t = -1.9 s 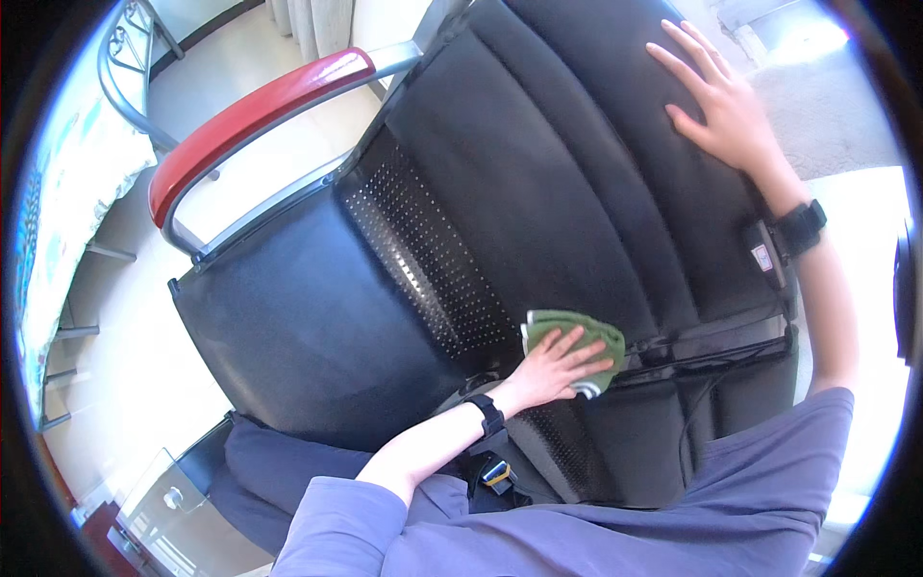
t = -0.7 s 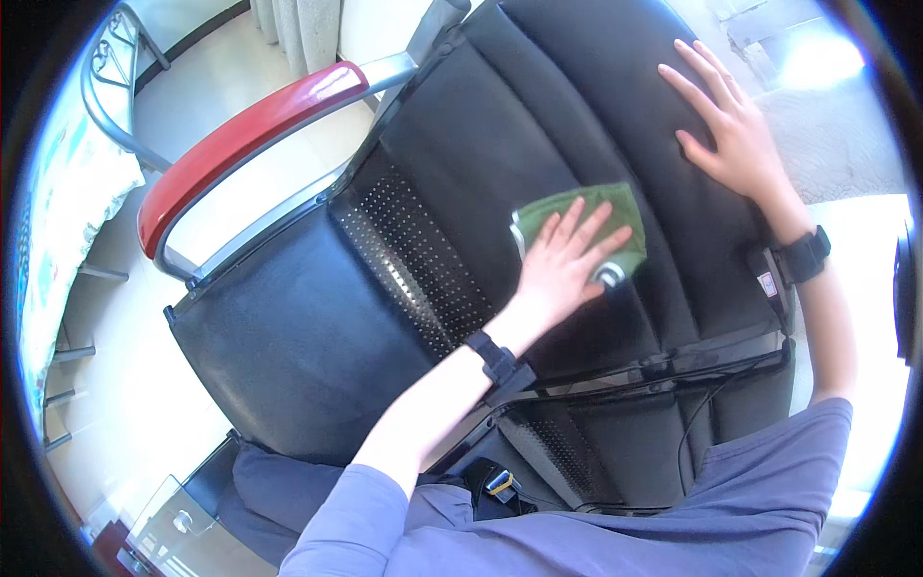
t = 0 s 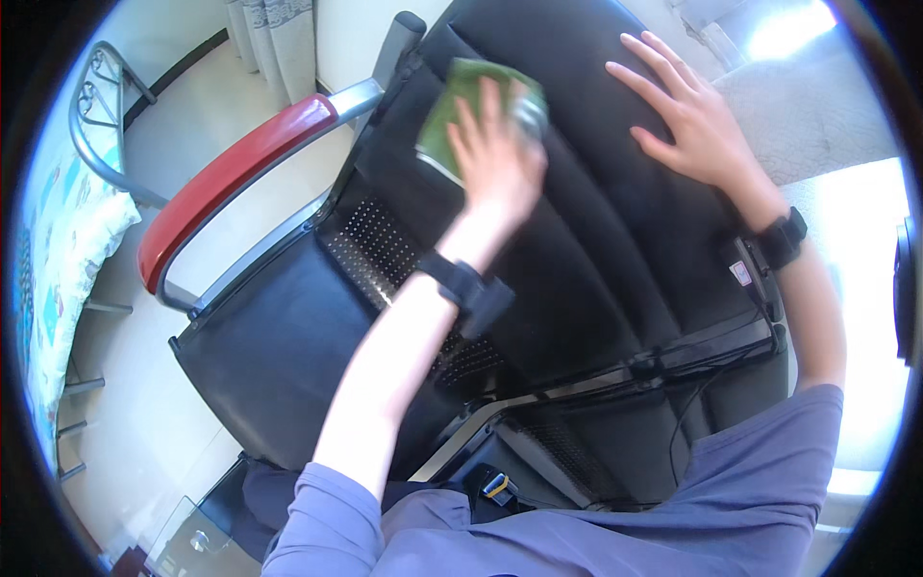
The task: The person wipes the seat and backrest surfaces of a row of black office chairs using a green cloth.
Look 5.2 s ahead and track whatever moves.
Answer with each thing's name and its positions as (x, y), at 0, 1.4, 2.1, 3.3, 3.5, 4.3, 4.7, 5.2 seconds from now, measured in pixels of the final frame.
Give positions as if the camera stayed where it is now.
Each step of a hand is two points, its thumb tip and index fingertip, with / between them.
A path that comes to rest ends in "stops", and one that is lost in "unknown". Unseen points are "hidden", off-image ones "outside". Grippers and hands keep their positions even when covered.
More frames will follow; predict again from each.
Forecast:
green cloth: (479, 118) (336, 451) (730, 337) (688, 252) (698, 249) (573, 39) (509, 19) (569, 124)
left hand: (534, 140)/(505, 84) (296, 497)/(305, 456) (272, 452)/(268, 416) (251, 463)/(251, 442) (252, 457)/(251, 435) (284, 415)/(288, 397) (282, 427)/(282, 407) (261, 467)/(256, 447)
right hand: (646, 113)/(617, 60) (351, 412)/(330, 408) (733, 328)/(732, 301) (651, 225)/(698, 199) (673, 219)/(706, 190) (531, 22)/outside (477, 15)/outside (543, 127)/(532, 96)

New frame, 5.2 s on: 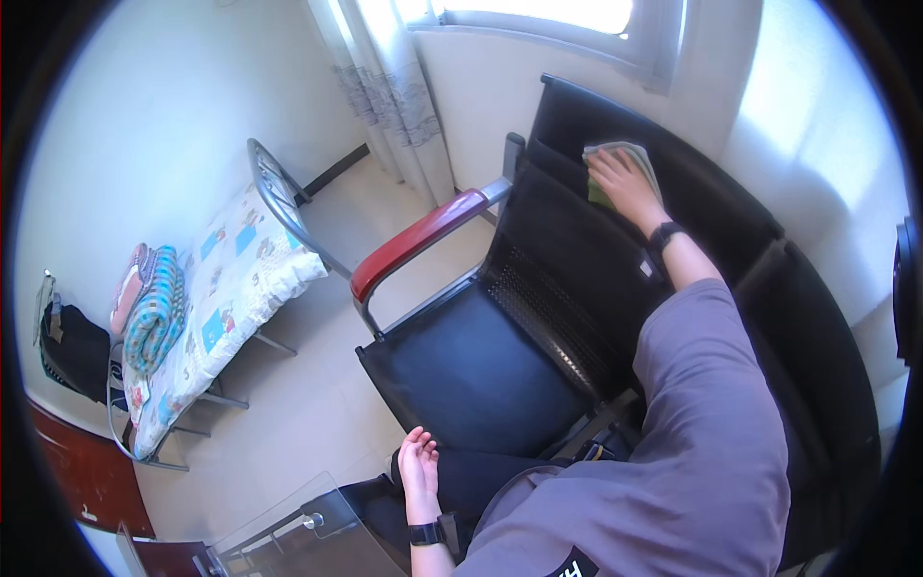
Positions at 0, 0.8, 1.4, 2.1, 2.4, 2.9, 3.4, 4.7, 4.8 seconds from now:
green cloth: (622, 176) (651, 295) (412, 461) (470, 384) (523, 228) (480, 199) (376, 284) (386, 455) (388, 489)
left hand: (419, 439)/(419, 424) (393, 478)/(392, 463) (381, 489)/(389, 472) (420, 421)/(413, 408) (429, 386)/(399, 399) (430, 388)/(397, 403) (430, 382)/(396, 398) (343, 478)/(363, 457) (349, 504)/(364, 486)
right hand: (608, 183)/(596, 166) (661, 259)/(629, 253) (397, 441)/(382, 454) (469, 347)/(446, 360) (525, 202)/(504, 203) (475, 189)/(475, 181) (367, 300)/(366, 293) (375, 421)/(364, 442) (371, 454)/(362, 477)

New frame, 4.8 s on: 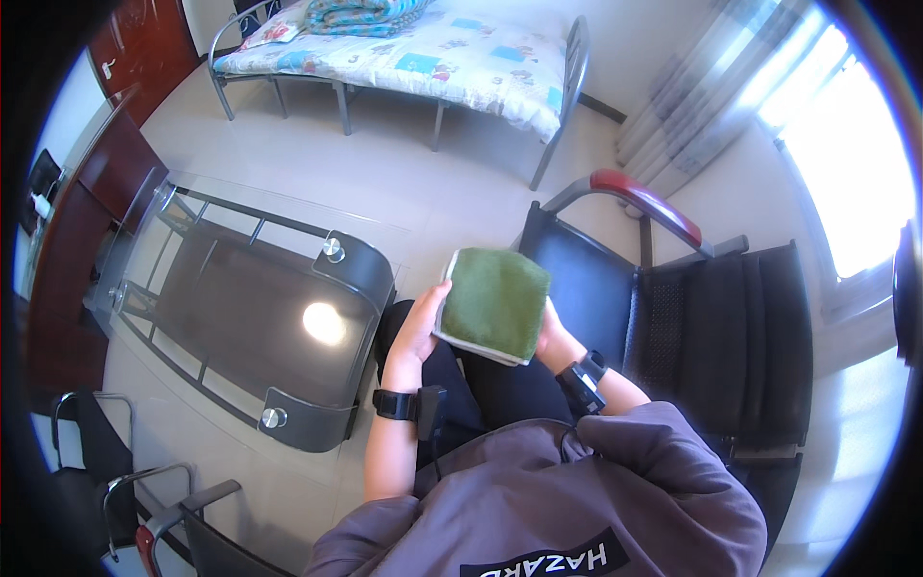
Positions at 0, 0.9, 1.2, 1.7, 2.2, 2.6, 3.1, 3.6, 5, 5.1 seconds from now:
green cloth: (493, 304) (444, 237) (485, 167) (618, 324) (538, 470) (507, 480) (499, 477) (496, 513) (555, 407) (569, 409)
left hand: (441, 277)/(462, 280) (410, 216)/(422, 226) (455, 140)/(467, 162) (569, 232)/(576, 247) (531, 361)/(537, 372) (531, 347)/(535, 354) (523, 267)/(526, 272) (541, 304)/(541, 309) (558, 353)/(576, 347) (557, 354)/(576, 348)
right hand: (526, 268)/(497, 273) (476, 217)/(448, 217) (531, 150)/(500, 144) (652, 343)/(641, 311) (547, 495)/(555, 478) (513, 507)/(526, 492) (507, 506)/(517, 491) (507, 533)/(516, 522) (546, 387)/(564, 384) (561, 389)/(579, 387)

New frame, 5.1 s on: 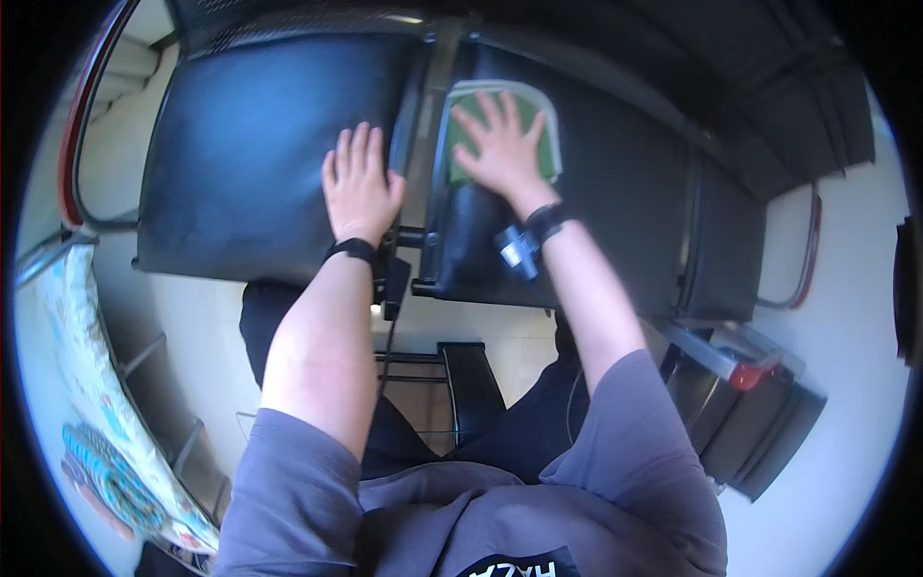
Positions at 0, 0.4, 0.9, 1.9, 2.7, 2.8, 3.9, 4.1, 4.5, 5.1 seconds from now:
green cloth: (503, 131) (516, 74) (505, 159) (501, 160) (655, 133) (670, 147) (513, 267) (499, 252) (627, 219) (663, 192)
right hand: (461, 144)/(458, 107) (477, 82)/(482, 46) (460, 200)/(460, 157) (467, 178)/(484, 132) (641, 124)/(648, 110) (657, 137)/(664, 125) (491, 287)/(491, 252) (476, 272)/(468, 239) (615, 218)/(625, 194) (644, 176)/(657, 159)

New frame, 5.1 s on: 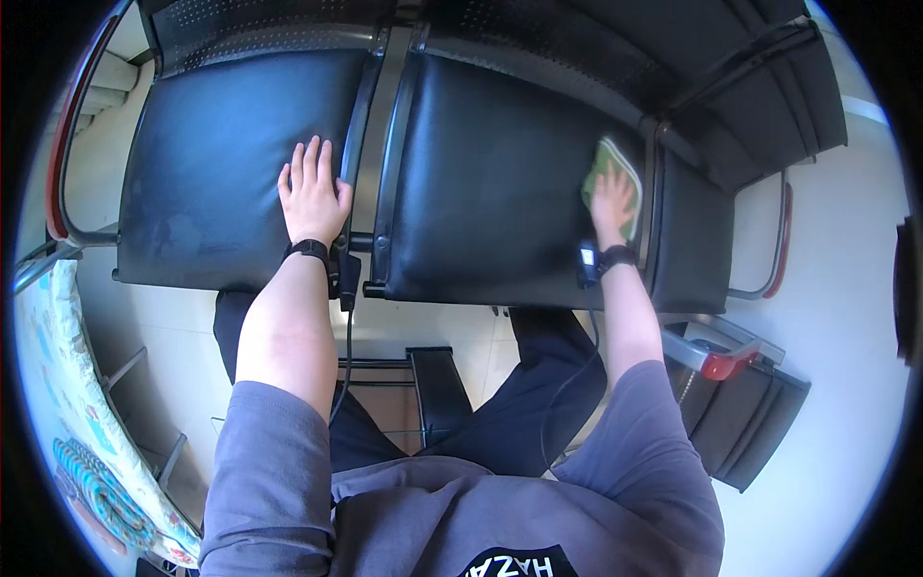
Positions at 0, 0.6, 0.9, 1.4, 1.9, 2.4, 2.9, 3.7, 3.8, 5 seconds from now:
green cloth: (613, 188) (437, 238) (426, 234) (445, 78) (413, 175) (414, 277) (585, 332) (650, 431) (642, 428) (623, 252)
right hand: (592, 172)/(605, 156) (418, 258)/(404, 228) (404, 251)/(394, 220) (418, 83)/(419, 60) (390, 196)/(382, 171) (392, 299)/(385, 280) (647, 338)/(621, 307) (678, 438)/(683, 427) (669, 431)/(675, 421) (619, 236)/(628, 230)

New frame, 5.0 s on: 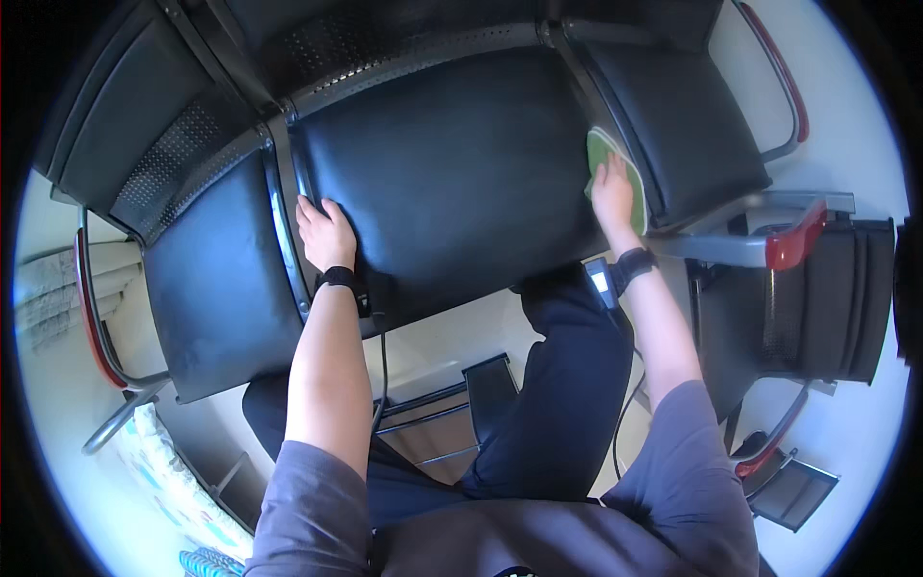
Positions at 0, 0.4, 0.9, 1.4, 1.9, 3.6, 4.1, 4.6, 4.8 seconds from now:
green cloth: (616, 176) (573, 96) (548, 43) (431, 30) (313, 95) (627, 270) (657, 381) (605, 502) outside
left hand: (326, 197)/(300, 195) (332, 213)/(304, 208) (333, 223)/(304, 215) (337, 220)/(307, 213) (339, 219)/(309, 211) (330, 193)/(305, 193) (368, 263)/(388, 251) (516, 522)/(542, 479) outside
right hand: (599, 162)/(608, 151) (556, 84)/(562, 76) (567, 25)/(562, 23) (394, 30)/(415, 12) (310, 125)/(292, 103) (679, 290)/(648, 252) (707, 367)/(693, 341) (694, 478)/(675, 488) (627, 541)/(611, 545)

